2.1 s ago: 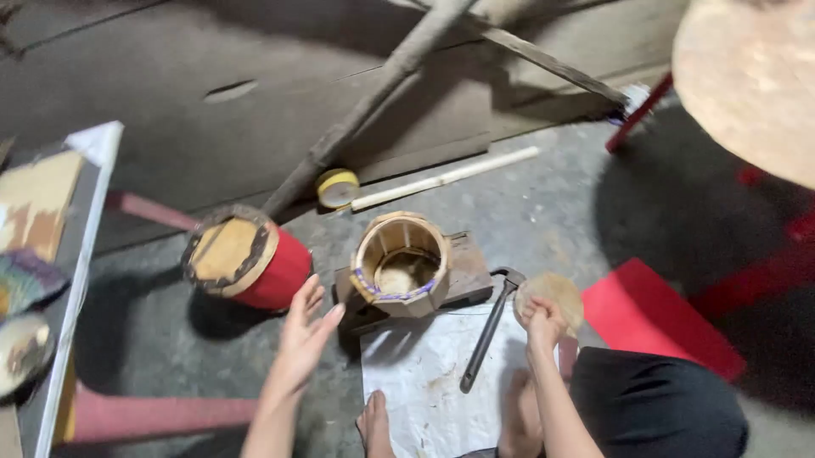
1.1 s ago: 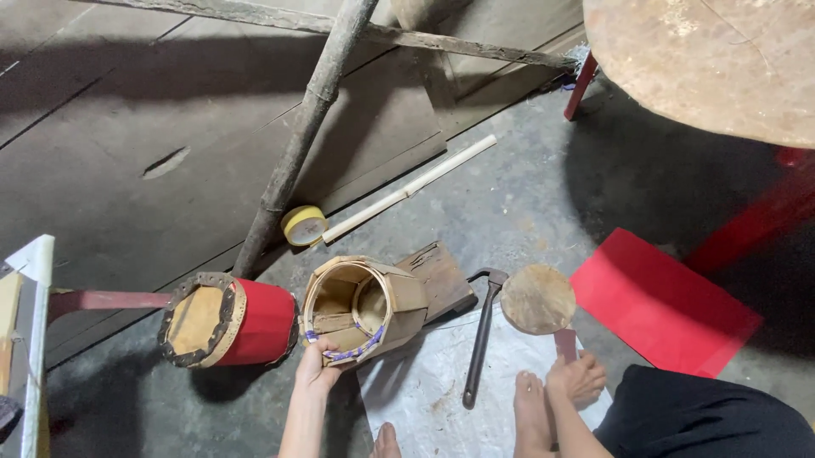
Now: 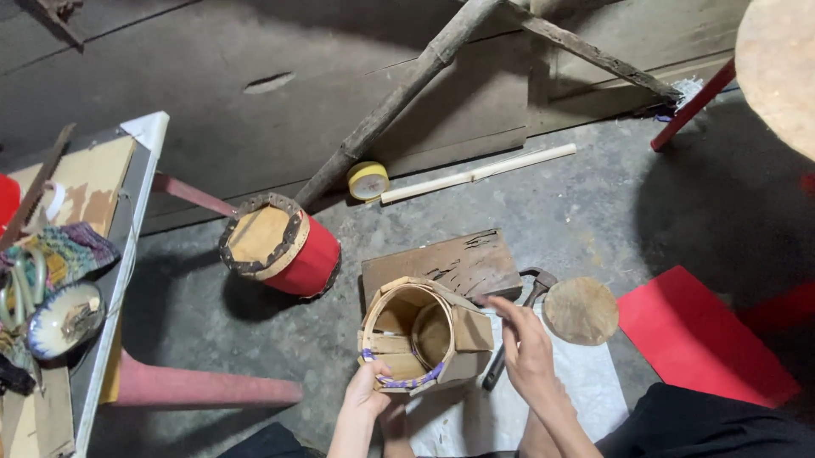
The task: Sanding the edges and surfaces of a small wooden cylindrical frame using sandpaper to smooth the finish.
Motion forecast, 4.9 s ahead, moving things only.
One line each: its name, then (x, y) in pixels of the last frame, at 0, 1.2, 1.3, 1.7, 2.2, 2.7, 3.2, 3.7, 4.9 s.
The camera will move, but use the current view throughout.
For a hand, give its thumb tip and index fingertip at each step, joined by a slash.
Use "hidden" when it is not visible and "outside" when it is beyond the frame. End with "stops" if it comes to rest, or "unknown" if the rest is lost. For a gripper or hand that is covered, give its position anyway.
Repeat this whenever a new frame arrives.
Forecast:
wooden cylindrical drum frame: (418, 335) (430, 365) (424, 362) (434, 362) (437, 358) (421, 361) (430, 354) stops
small maroon sandpaper piece: (476, 307) (430, 297) (428, 306) (434, 310) (424, 308) (423, 312) (411, 317) (421, 315) (410, 315)
left hand: (390, 375)/(396, 351) (403, 396)/(388, 364) (411, 393)/(390, 368) (420, 396)/(387, 383) (432, 390)/(416, 382) (415, 338)/(406, 313) stops
right hand: (508, 327)/(492, 300) (438, 311)/(440, 288) (434, 319)/(436, 298) (448, 331)/(447, 305) (435, 331)/(431, 303) (437, 335)/(430, 306) (423, 346)/(412, 315) (432, 348)/(420, 311) (424, 337)/(417, 312)

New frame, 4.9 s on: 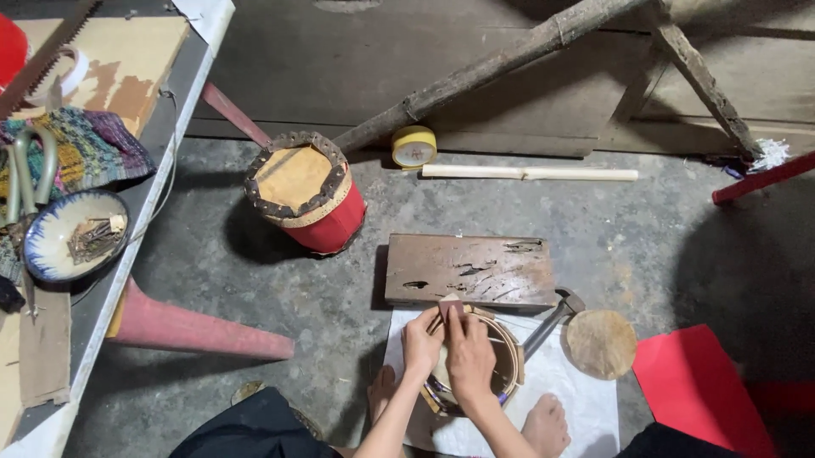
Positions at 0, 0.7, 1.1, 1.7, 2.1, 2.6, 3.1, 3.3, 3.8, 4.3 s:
small maroon sandpaper piece: (451, 309) (478, 312) (479, 313) (495, 313) (486, 312) (500, 315) (505, 310) (486, 311) (509, 312) (507, 307)
left hand: (443, 325)/(444, 308) (456, 319)/(465, 296) (458, 317)/(466, 298) stops
right hand: (457, 335)/(456, 307) (475, 339)/(477, 308) (483, 349)/(481, 309) (509, 331)/(498, 311) (511, 347)/(490, 313) (512, 333)/(505, 317) (530, 335)/(510, 313) (509, 338)/(492, 313) (531, 333)/(514, 316) (526, 332)/(514, 309)

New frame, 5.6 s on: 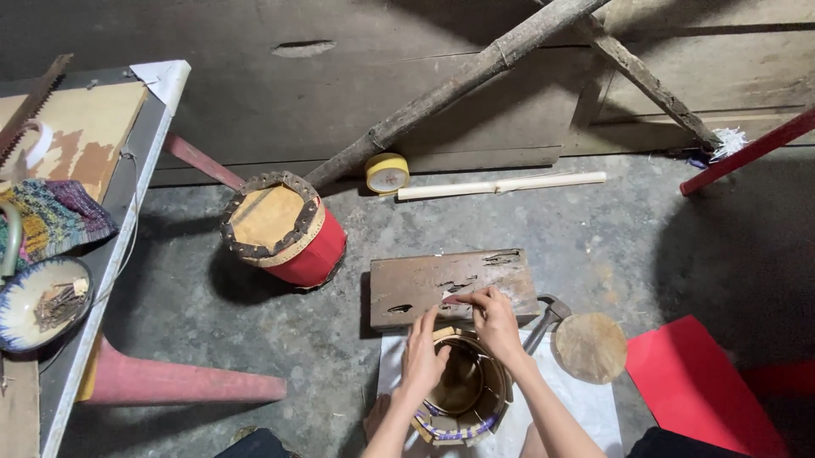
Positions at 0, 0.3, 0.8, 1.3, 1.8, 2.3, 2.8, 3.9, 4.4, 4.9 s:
wooden cylindrical drum frame: (460, 383) (457, 384) (453, 365) (448, 294) (451, 285) (453, 289) stops
small maroon sandpaper piece: (453, 299) (478, 299) (530, 266) (506, 240) (408, 237) (416, 238) (410, 246) (408, 245) (417, 242) (426, 234)
left hand: (445, 350)/(434, 306) (426, 353)/(433, 328) (416, 327)/(430, 309) (413, 270)/(418, 256) (411, 264)/(414, 250) (415, 265)/(420, 254) (413, 270)/(420, 252) (415, 270)/(420, 258) (415, 268)/(418, 259) (419, 265)/(420, 253)
right hand: (479, 312)/(453, 298) (498, 309)/(482, 294) (553, 281)/(537, 267) (524, 259)/(511, 243) (431, 255)/(413, 243) (439, 255)/(423, 242) (424, 268)/(414, 256) (433, 263)/(415, 251) (440, 260)/(426, 248) (447, 256)/(432, 239)

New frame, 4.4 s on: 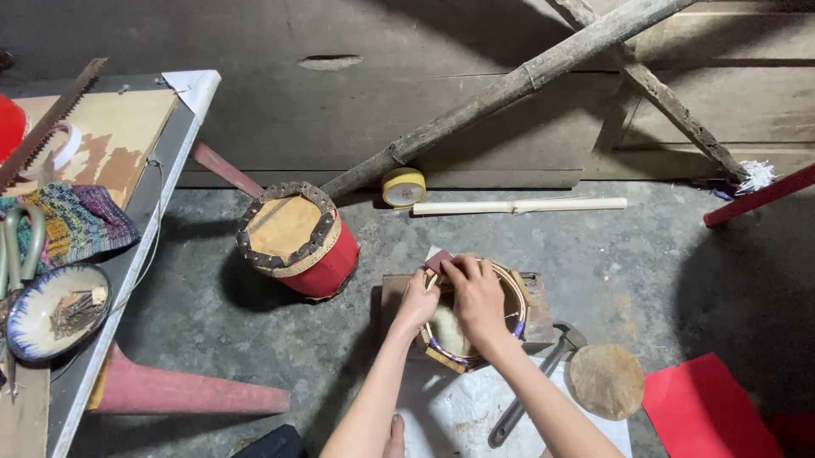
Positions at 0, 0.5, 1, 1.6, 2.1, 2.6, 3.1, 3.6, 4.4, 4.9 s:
small maroon sandpaper piece: (437, 261) (447, 253) (436, 259) (426, 268) (467, 244) (467, 247) (500, 252) (499, 239) (422, 276) (451, 258)
left hand: (432, 286)/(435, 277) (436, 283)/(438, 270) (433, 287)/(436, 275) (433, 280)/(440, 286) (438, 284)/(438, 262) (441, 283)/(439, 267) (442, 283)/(439, 267) (456, 285)/(434, 256) (432, 308)/(425, 289) (430, 306)/(420, 280)
right hand: (460, 281)/(446, 267) (467, 278)/(453, 259) (451, 285)/(439, 267) (439, 292)/(431, 267) (473, 269)/(473, 245) (474, 276)/(468, 253) (508, 279)/(502, 260) (508, 269)/(502, 248) (440, 296)/(427, 285) (478, 281)/(461, 257)

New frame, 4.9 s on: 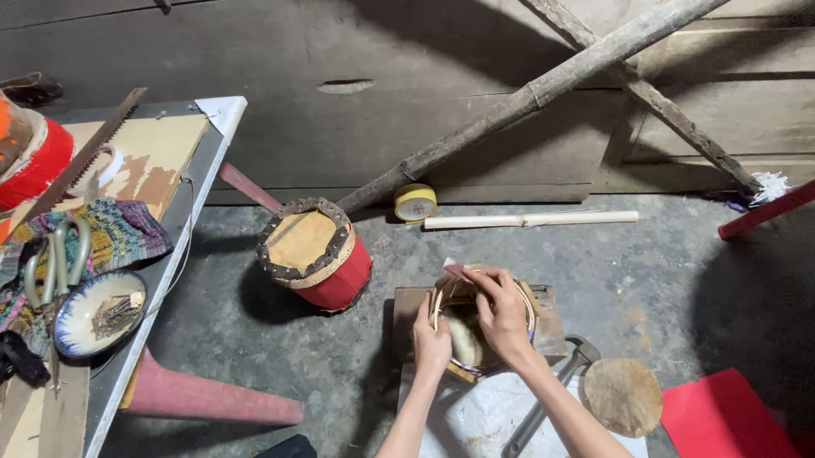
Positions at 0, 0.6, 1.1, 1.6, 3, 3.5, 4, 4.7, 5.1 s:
small maroon sandpaper piece: (457, 271) (509, 274) (550, 282) (525, 285) (525, 290) (529, 294) (526, 291) (558, 286) (542, 318)
left hand: (438, 319)/(428, 293) (439, 322)/(430, 305) (453, 306)/(438, 276) (509, 295)/(522, 268) (511, 297)/(517, 282) (510, 297)/(519, 280) (510, 298)/(519, 280) (511, 299)/(522, 281) (546, 353)/(529, 311)
right hand: (483, 293)/(467, 270) (533, 297)/(519, 279) (565, 299)/(557, 282) (544, 316)/(527, 296) (546, 314)/(530, 301) (548, 316)/(531, 307) (544, 314)/(528, 306) (588, 307)/(567, 294) (569, 349)/(550, 322)

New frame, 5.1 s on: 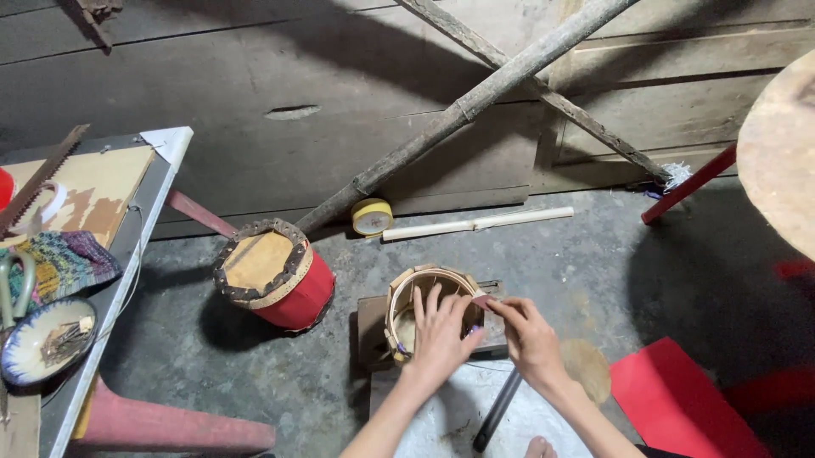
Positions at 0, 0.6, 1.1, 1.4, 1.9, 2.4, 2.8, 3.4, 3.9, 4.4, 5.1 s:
small maroon sandpaper piece: (483, 300) (480, 323) (478, 315) (473, 315) (494, 305) (468, 345) (477, 329) (461, 325) (455, 321) (519, 302) (487, 313)
left hand: (488, 330)/(471, 296) (481, 344)/(464, 337) (481, 342)/(466, 344) (478, 345)/(463, 344) (480, 344)/(468, 334) (463, 363)/(453, 344) (468, 356)/(456, 353) (468, 358)/(454, 351) (446, 372)/(435, 343) (407, 291)/(401, 274) (402, 292)/(412, 267)
right hand: (509, 325)/(489, 302) (510, 344)/(486, 328) (511, 332)/(487, 317) (510, 335)/(479, 319) (524, 332)/(501, 305) (508, 360)/(480, 345) (510, 347)/(485, 332) (471, 346)/(467, 318) (484, 343)/(466, 318) (521, 322)/(525, 302) (481, 330)/(491, 320)

